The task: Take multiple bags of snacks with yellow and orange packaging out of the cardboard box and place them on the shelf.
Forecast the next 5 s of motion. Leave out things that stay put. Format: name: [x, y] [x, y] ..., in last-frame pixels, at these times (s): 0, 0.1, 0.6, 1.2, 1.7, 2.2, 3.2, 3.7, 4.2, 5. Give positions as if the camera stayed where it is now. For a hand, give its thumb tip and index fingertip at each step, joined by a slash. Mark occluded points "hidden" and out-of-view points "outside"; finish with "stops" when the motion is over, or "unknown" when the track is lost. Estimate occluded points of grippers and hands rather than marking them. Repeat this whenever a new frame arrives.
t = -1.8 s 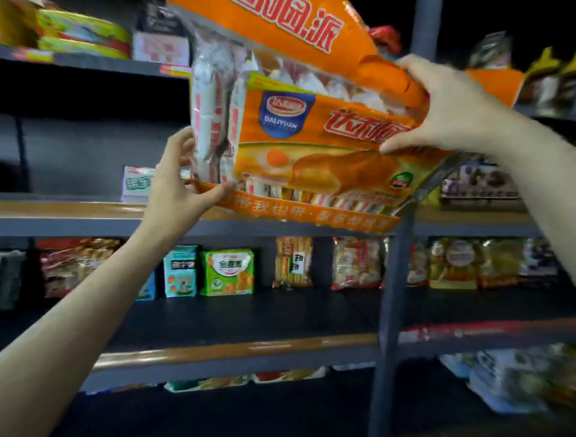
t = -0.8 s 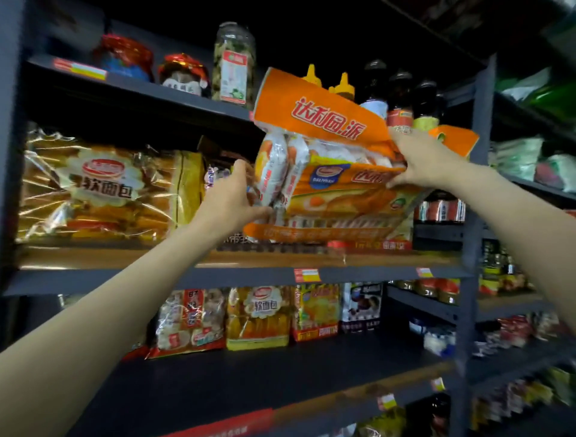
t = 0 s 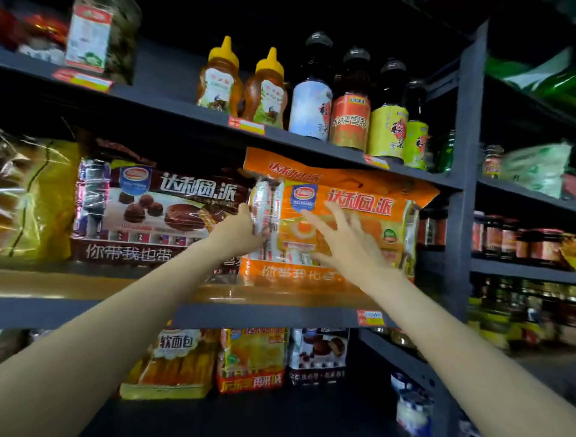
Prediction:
orange Daliyuan pie bag: [333, 225] [344, 229] [369, 229] hidden hidden hidden hidden hidden hidden outside
left hand: [267, 233]/[246, 209] [267, 242]/[253, 200] [251, 232]/[241, 193] unknown
right hand: [312, 251]/[304, 205] [317, 252]/[311, 196] [324, 243]/[325, 207] unknown

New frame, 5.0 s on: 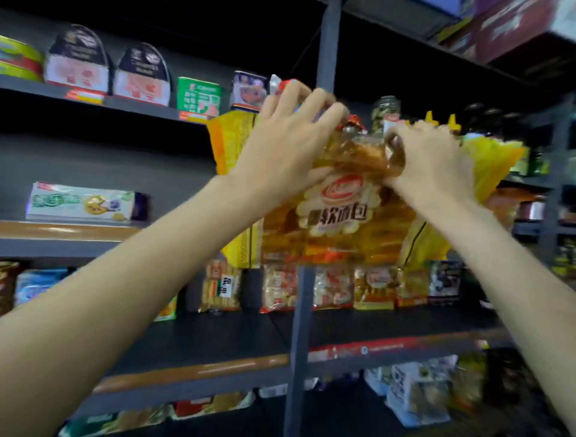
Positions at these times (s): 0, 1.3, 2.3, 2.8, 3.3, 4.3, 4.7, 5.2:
yellow soft bread bag: [347, 198] [344, 205] [314, 205] [320, 205] hidden hidden hidden hidden
left hand: [328, 165]/[331, 118] [350, 219]/[349, 181] [328, 226]/[317, 192] [355, 210]/[353, 197] [78, 368]/[66, 350] outside outside unknown
right hand: [385, 161]/[389, 134] [399, 209]/[409, 184] [367, 222]/[379, 184] [363, 217]/[363, 197] [155, 294]/[138, 268] outside outside outside

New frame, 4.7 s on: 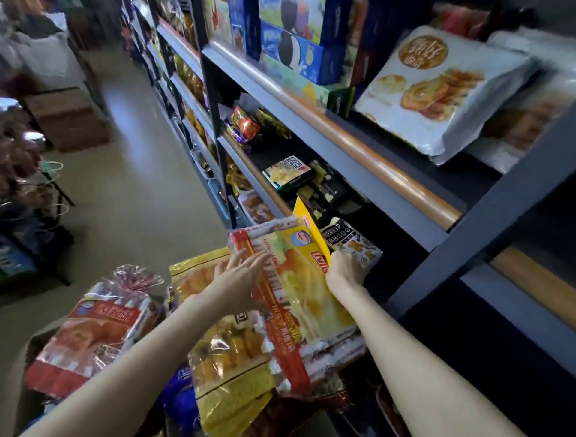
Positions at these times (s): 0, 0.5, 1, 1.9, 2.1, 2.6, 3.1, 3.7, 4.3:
yellow and red Daliyuan pie bag: [301, 297] outside hidden hidden hidden hidden hidden hidden hidden
left hand: [273, 300]/[271, 244] [266, 314]/[335, 218] unknown
right hand: [342, 265]/[336, 264] [416, 296]/[430, 341] unknown

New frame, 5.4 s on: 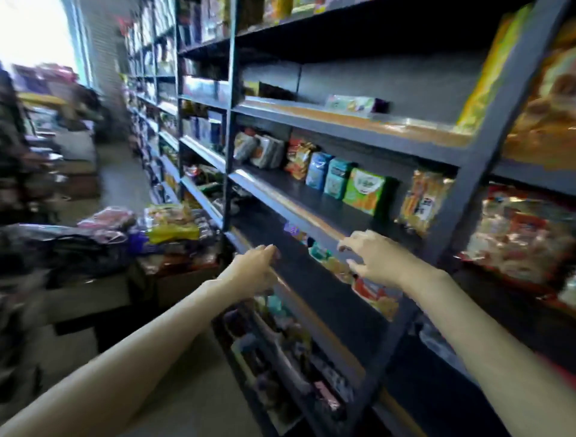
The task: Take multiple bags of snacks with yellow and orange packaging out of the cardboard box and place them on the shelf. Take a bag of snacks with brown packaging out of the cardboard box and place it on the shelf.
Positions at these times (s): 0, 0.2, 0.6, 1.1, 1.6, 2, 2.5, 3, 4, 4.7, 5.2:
brown chocolate pie bag: [72, 248] [72, 248] [72, 248] [66, 234] [59, 239] [130, 188] [220, 67] [270, 15] outside outside outside
left hand: [273, 273]/[275, 257] [175, 295]/[181, 290] [110, 257]/[109, 250] [57, 234]/[61, 219] [58, 226]/[64, 214] [113, 160]/[117, 168] [214, 78]/[207, 46] [273, 47]/[260, 19] outside outside outside
right hand: [345, 256]/[336, 245] [268, 256]/[267, 254] [213, 237]/[213, 236] [101, 236]/[105, 224] [88, 235]/[86, 227] [140, 180]/[144, 170] unknown

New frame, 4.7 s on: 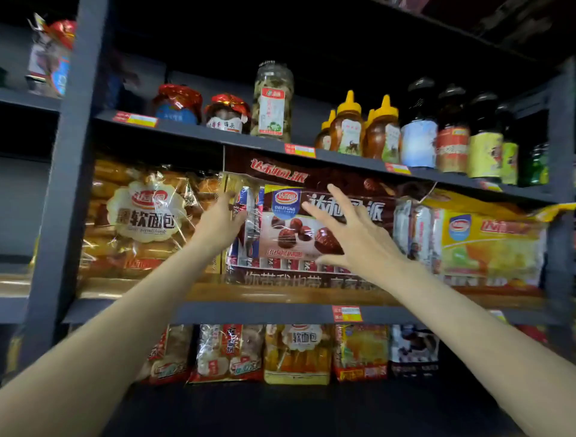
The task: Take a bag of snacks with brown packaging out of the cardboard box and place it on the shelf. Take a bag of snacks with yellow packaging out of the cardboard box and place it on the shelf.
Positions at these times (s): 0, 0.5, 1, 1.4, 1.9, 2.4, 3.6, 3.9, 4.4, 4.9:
left hand: [248, 209]/[233, 185] [236, 272]/[237, 221] [215, 247]/[227, 230] [201, 238]/[214, 236] [277, 237]/[280, 201] [349, 257]/[381, 227] unknown
right hand: [316, 257]/[305, 200] [315, 270]/[311, 204] [324, 243]/[309, 200] [276, 258]/[244, 235] [338, 227]/[325, 202] [416, 253]/[430, 202] unknown

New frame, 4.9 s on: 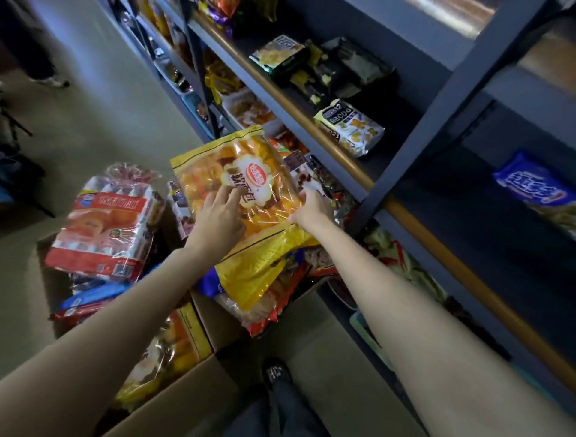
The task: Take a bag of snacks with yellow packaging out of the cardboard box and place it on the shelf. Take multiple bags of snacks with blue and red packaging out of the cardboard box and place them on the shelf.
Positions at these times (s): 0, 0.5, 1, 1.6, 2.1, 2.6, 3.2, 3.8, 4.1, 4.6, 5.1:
yellow soft bread bag: [243, 198] [487, 319] hidden hidden hidden hidden hidden hidden hidden hidden hidden
blue cookie pack: [210, 283] [210, 283] [210, 283] [210, 283] [210, 283] [210, 283] [210, 283] [210, 283] [210, 283] [210, 283] [238, 269]
left hand: [240, 220]/[244, 187] [417, 274]/[445, 169] unknown
right hand: [293, 216]/[300, 195] outside unknown

